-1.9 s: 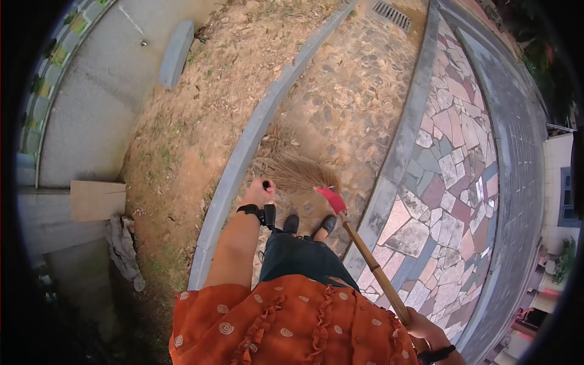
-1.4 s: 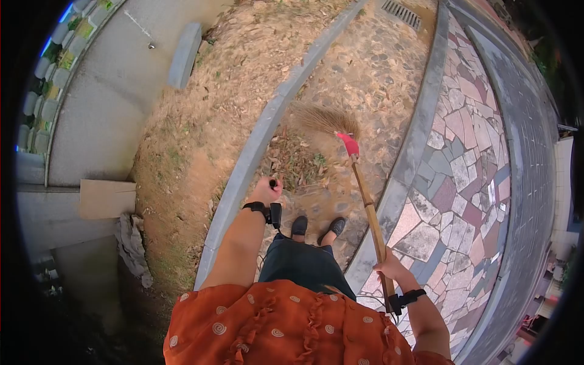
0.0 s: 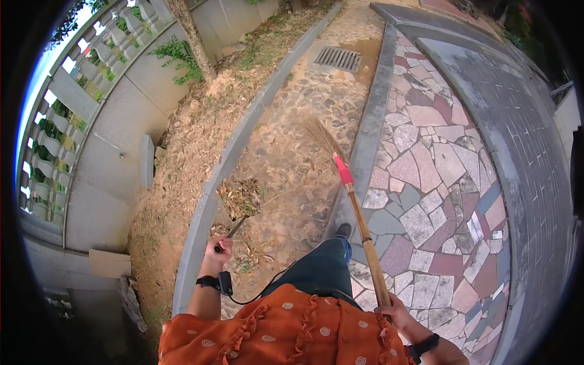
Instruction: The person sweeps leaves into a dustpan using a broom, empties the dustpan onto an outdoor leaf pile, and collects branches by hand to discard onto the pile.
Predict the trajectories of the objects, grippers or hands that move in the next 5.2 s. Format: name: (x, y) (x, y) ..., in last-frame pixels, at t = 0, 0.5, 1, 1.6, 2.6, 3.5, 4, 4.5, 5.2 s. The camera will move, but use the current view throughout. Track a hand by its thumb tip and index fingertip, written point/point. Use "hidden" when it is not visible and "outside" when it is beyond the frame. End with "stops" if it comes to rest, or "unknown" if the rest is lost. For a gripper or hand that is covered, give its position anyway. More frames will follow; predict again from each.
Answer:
straw broom with bamboo handle and red binding: (351, 192) (441, 73) (467, 31) (468, 21) outside outside outside outside outside
long-handled metal dustpan: (241, 203) (334, 99) (380, 41) (383, 14) outside outside outside outside outside
small heap of dry leaves and twigs: (240, 196) (336, 93) (380, 37) (383, 12) outside outside outside outside outside
left hand: (223, 233)/(221, 237) (315, 110)/(316, 111) (368, 45)/(370, 45) (377, 14)/(378, 14) outside outside outside outside outside
right hand: (377, 309)/(379, 294) (471, 130)/(463, 129) (483, 47)/(476, 40) (476, 20)/(475, 20) outside outside outside outside outside

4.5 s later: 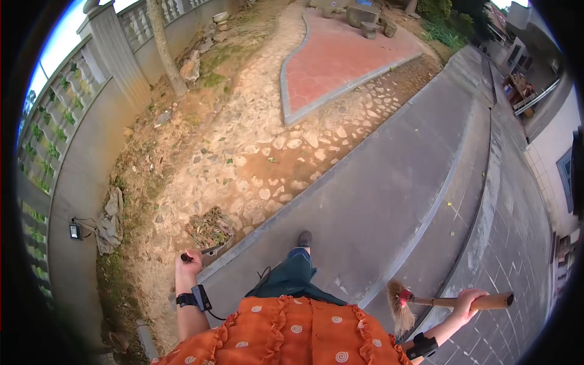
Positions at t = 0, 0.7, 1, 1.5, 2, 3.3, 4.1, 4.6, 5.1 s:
straw broom with bamboo handle and red binding: (422, 301) (429, 110) (397, 62) (354, 20) (341, 6) outside outside outside outside
long-handled metal dustpan: (210, 233) (278, 86) (286, 54) (281, 29) (285, 11) outside outside outside outside
small heap of dry leaves and twigs: (210, 227) (278, 83) (286, 53) (281, 29) (285, 11) outside outside outside outside
left hand: (188, 247)/(186, 249) (258, 85)/(264, 90) (274, 56)/(276, 57) (274, 30)/(274, 29) (279, 11)/(280, 10) outside outside outside outside
right hand: (484, 297)/(482, 293) (456, 96)/(457, 97) (419, 49)/(419, 50) (371, 5)/(370, 9) outside outside outside outside outside

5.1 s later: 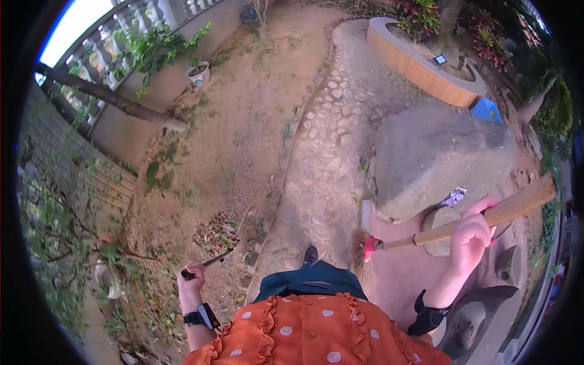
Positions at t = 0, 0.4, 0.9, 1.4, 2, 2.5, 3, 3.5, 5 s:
straw broom with bamboo handle and red binding: (398, 244) (380, 73) (378, 28) (376, 7) outside outside outside outside hidden
long-handled metal dustpan: (216, 239) (249, 112) (289, 46) (312, 18) (330, 4) outside outside outside hidden
small heap of dry leaves and twigs: (215, 235) (248, 110) (289, 45) (312, 18) (330, 4) outside outside outside hidden
left hand: (188, 260)/(187, 263) (228, 124)/(228, 124) (272, 46)/(273, 46) (302, 17)/(302, 16) (323, 1)/(323, 1) outside outside outside unknown
right hand: (498, 218)/(497, 200) (437, 37)/(431, 29) (413, 10)/(411, 8) outside outside outside outside outside unknown

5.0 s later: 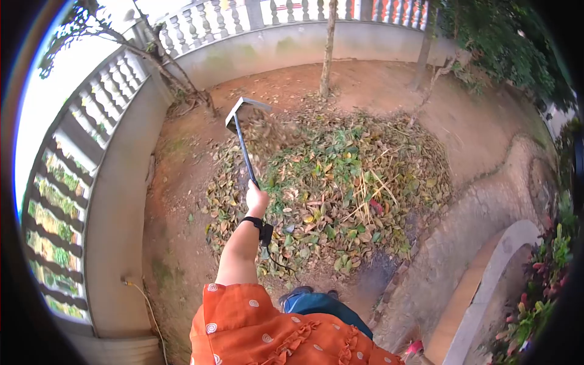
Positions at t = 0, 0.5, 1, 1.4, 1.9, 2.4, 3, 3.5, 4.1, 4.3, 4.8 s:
long-handled metal dustpan: hidden (273, 101) (425, 278) hidden hidden hidden hidden hidden hidden hidden hidden

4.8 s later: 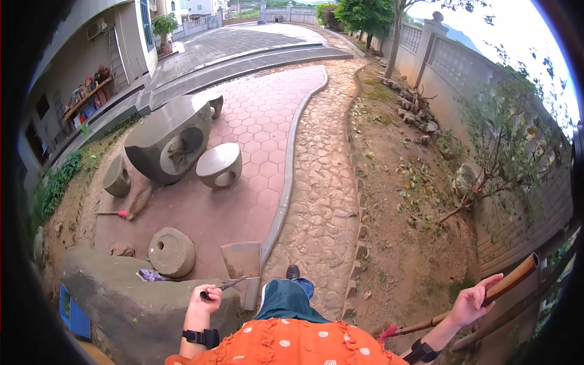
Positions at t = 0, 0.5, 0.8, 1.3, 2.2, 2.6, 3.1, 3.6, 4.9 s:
straw broom with bamboo handle and red binding: (412, 328) (378, 132) (368, 93) (352, 72) (321, 41) (319, 37) (318, 34) (317, 31) (290, 27)
long-handled metal dustpan: (242, 265) (270, 137) (282, 103) (282, 85) (281, 58) (284, 52) (288, 41) (288, 40) (276, 33)
left hand: (213, 282)/(212, 285) (251, 142)/(248, 143) (266, 106)/(265, 107) (275, 83)/(274, 83) (275, 56)/(275, 57) (276, 49)/(276, 48) (282, 39)/(283, 39) (283, 39)/(283, 38) (273, 30)/(275, 33)
right hand: (494, 299)/(499, 272) (430, 111)/(427, 102) (398, 71)/(395, 66) (379, 53)/(376, 49) (333, 32)/(332, 32) (331, 30)/(330, 30) (327, 27)/(326, 27) (324, 26)/(324, 26) (290, 28)/(290, 28)

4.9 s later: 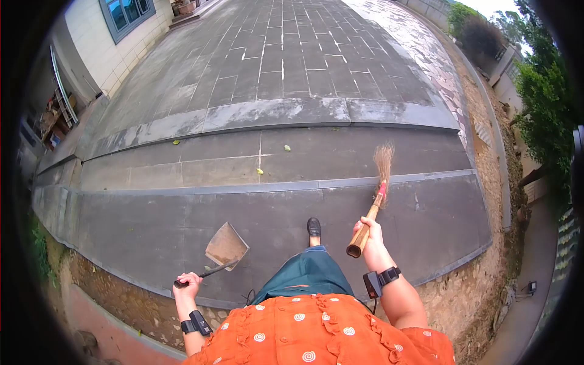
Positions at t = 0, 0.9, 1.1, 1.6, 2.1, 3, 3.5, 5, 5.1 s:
straw broom with bamboo handle and red binding: (376, 205) (303, 133) (251, 144) (192, 135) (186, 132) (137, 97) (121, 104) (84, 101) (83, 103)
long-handled metal dustpan: (226, 247) (211, 251) (217, 269) (189, 289) (151, 245) (114, 198) (109, 164) (88, 124) (86, 125)
left hand: (182, 271)/(202, 274) (181, 294)/(204, 295) (182, 309)/(207, 309) (181, 325)/(187, 322) (137, 281)/(139, 280) (103, 217)/(103, 217) (102, 173)/(101, 173) (84, 128)/(84, 127) (83, 128)/(83, 127)
right hand: (362, 216)/(362, 218) (271, 157)/(273, 159) (227, 181)/(229, 182) (204, 147)/(206, 150) (171, 142)/(171, 145) (142, 104)/(144, 105) (134, 96)/(134, 98) (93, 92)/(94, 93) (91, 96)/(92, 97)

